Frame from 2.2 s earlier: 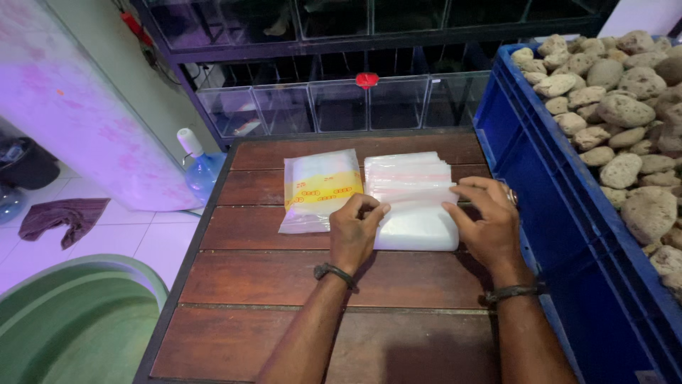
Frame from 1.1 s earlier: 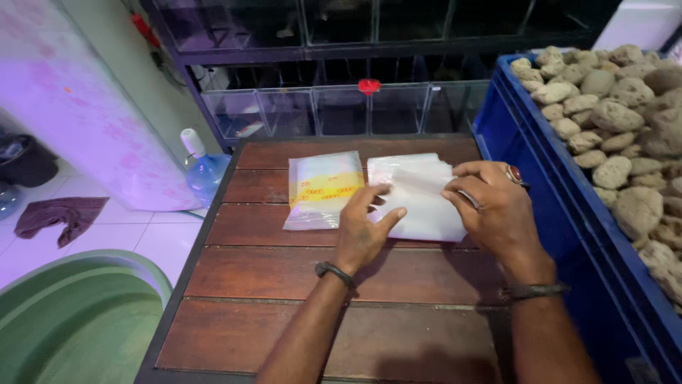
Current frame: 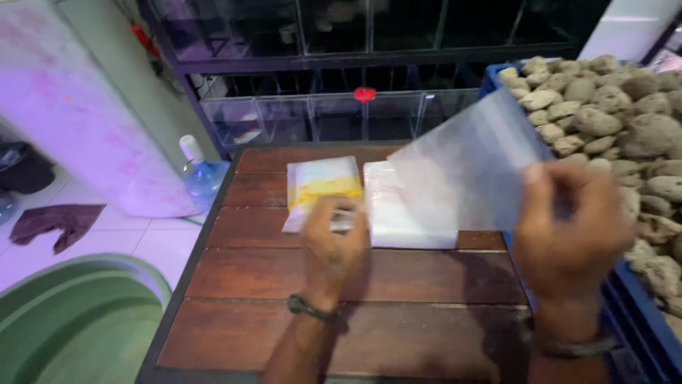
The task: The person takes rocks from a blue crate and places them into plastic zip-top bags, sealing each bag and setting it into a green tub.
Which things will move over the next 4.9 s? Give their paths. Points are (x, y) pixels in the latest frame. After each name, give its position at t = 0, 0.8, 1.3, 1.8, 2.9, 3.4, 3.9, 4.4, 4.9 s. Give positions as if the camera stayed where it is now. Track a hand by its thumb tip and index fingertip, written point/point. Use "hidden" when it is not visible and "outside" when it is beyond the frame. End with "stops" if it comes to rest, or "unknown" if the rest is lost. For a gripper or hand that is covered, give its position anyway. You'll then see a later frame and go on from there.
clear zip-top bag: (469, 171) (428, 243) (422, 242) (426, 248) (422, 206) (451, 235) (494, 306) (572, 243) (629, 215)
left hand: (357, 210)/(357, 211) (435, 239)/(433, 249) (436, 246)/(428, 254) (427, 247)/(417, 256) (447, 233)/(432, 240) (437, 220)/(433, 222) (498, 274)/(475, 235) (568, 227)/(542, 208) (629, 205)/(603, 180)
right hand: (541, 168)/(550, 172) (441, 250)/(435, 251) (428, 270)/(432, 257) (445, 255)/(443, 260) (453, 229)/(452, 236) (475, 233)/(457, 219) (574, 247)/(560, 212) outside outside

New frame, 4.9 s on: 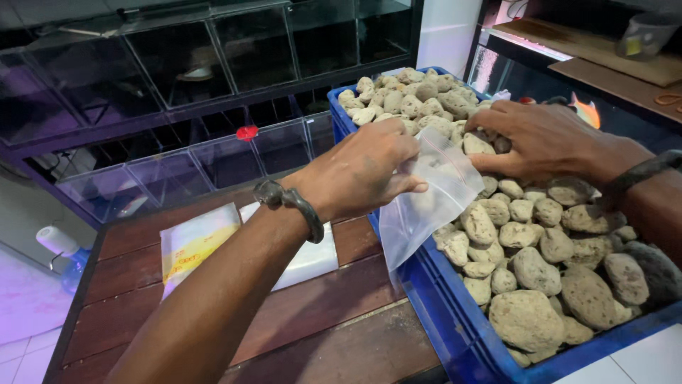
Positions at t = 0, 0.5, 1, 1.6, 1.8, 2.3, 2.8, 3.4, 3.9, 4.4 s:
handful of beige rocks: (490, 141) (483, 142) (508, 97) (449, 103) (439, 116) (410, 241) (408, 252) (405, 257) stops
handful of beige rocks: hidden hidden hidden hidden hidden hidden hidden hidden (517, 171) (521, 110)
left hand: (425, 194)/(400, 179) (438, 184)/(418, 166) (438, 180)/(423, 163) (438, 165)/(421, 162) (437, 160)/(416, 160) (433, 171)/(408, 173) (430, 166)/(406, 168) (434, 165)/(412, 165) (435, 168)/(409, 168) (437, 168)/(418, 167)
right hand: (469, 162)/(469, 132) (465, 164)/(479, 134) (479, 92)/(488, 105) (453, 56)/(439, 89) (435, 87)/(445, 96) (435, 139)/(441, 127) (484, 163)/(494, 165) (485, 183)/(491, 176) (491, 198)/(499, 175) (482, 128)/(491, 116)

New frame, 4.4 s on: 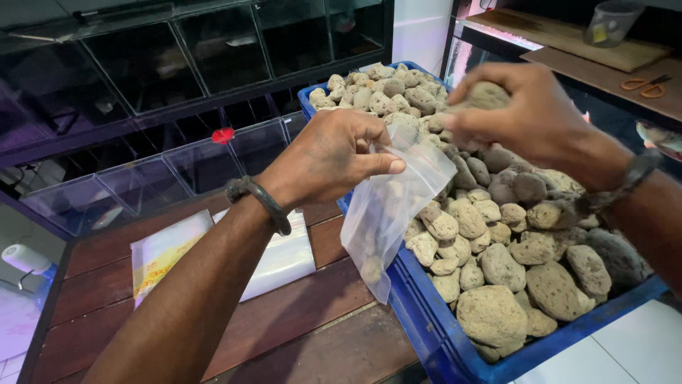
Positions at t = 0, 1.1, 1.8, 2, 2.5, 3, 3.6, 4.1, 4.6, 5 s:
clear zip-top bag: (390, 207) (378, 200) (383, 201) (382, 201) (371, 211) (338, 237) (253, 292) (261, 286) (275, 295) (269, 297)
handful of beige rocks: (482, 105) (363, 230) (366, 233) (365, 233) hidden hidden hidden hidden hidden hidden
handful of beige rocks: hidden hidden (459, 159) (454, 106) hidden hidden hidden hidden hidden hidden
left hand: (402, 167)/(383, 166) (380, 162)/(359, 164) (384, 164)/(361, 168) (385, 166)/(362, 169) (375, 175)/(350, 171) (296, 240)/(277, 228) (218, 279)/(199, 284) (216, 264)/(200, 232) (243, 285)/(241, 287) (236, 280)/(241, 285)
right hand: (445, 124)/(454, 111) (421, 191)/(409, 156) (444, 180)/(443, 176) (446, 131)/(435, 108) (372, 139)/(418, 159) (346, 200)/(347, 193) (304, 244)/(312, 249) (276, 290)/(296, 216) (284, 275)/(291, 273) (295, 258)/(295, 263)

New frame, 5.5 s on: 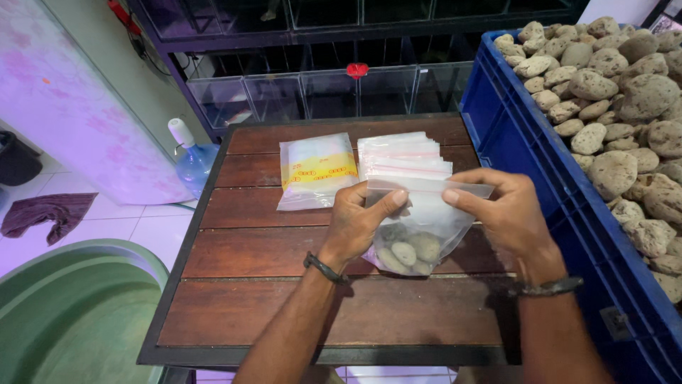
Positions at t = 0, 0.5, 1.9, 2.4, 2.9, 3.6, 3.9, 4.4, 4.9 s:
clear zip-top bag: (418, 226) (415, 224) (415, 225) (382, 207) (282, 206) (69, 277) (86, 288) (78, 302) (94, 294)
left hand: (411, 195)/(407, 197) (412, 194)/(410, 198) (389, 191)/(387, 197) (370, 234)/(357, 215) (251, 287)/(262, 246) (49, 314)/(65, 301) (77, 315)/(92, 317) (84, 321)/(76, 332) (110, 313)/(84, 319)
right hand: (442, 198)/(448, 183) (430, 195)/(431, 191) (462, 200)/(466, 192) (391, 161)/(397, 166) (277, 136)/(297, 146) (41, 244)/(61, 245) (58, 268)/(67, 270) (67, 283)/(80, 283) (93, 277)/(98, 274)

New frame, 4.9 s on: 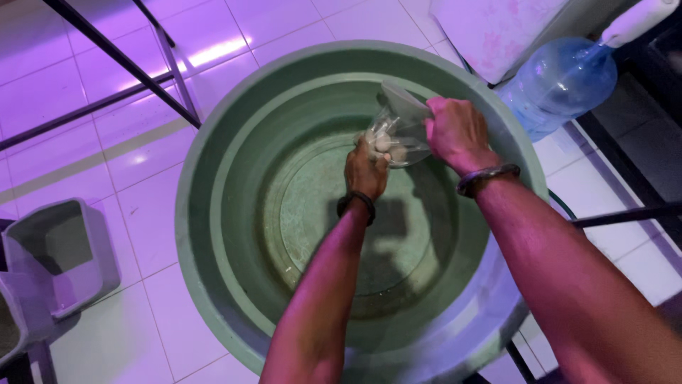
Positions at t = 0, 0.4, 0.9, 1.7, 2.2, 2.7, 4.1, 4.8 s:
left hand: (388, 156)/(369, 136) (391, 156)/(366, 140) (465, 160)/(451, 146) outside outside outside unknown
right hand: (427, 124)/(428, 121) (473, 134)/(476, 125) outside outside outside outside unknown

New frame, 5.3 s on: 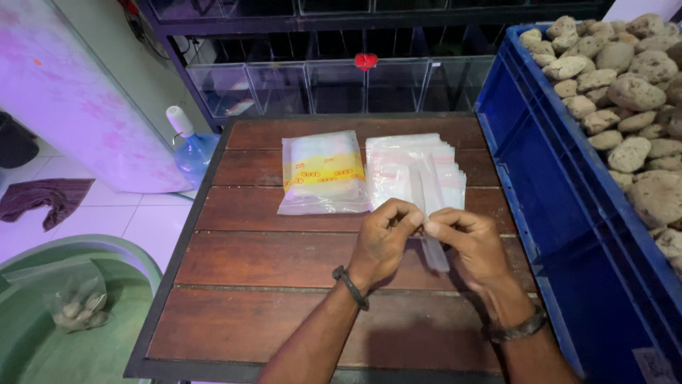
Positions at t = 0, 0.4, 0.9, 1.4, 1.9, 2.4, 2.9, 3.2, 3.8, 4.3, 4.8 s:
clear zip-top bag: (428, 211) (430, 215) (428, 215) (426, 215) (425, 218) (430, 219) (428, 220) (429, 209) (446, 210) (524, 230) (616, 294)
left hand: (420, 212)/(422, 218) (419, 214)/(422, 222) (420, 214)/(423, 220) (416, 214)/(419, 220) (419, 213)/(421, 224) (417, 214)/(418, 225) (434, 231)/(415, 225) (425, 218)/(414, 235) (413, 208)/(407, 211) (502, 307)/(455, 251) (616, 265)/(598, 243)
right hand: (428, 226)/(429, 227) (435, 229)/(432, 232) (426, 228)/(426, 231) (427, 229)/(428, 219) (430, 227)/(428, 228) (428, 228)/(426, 233) (430, 220)/(429, 217) (430, 222)/(428, 220) (488, 205)/(487, 206) (566, 243)/(544, 191) outside

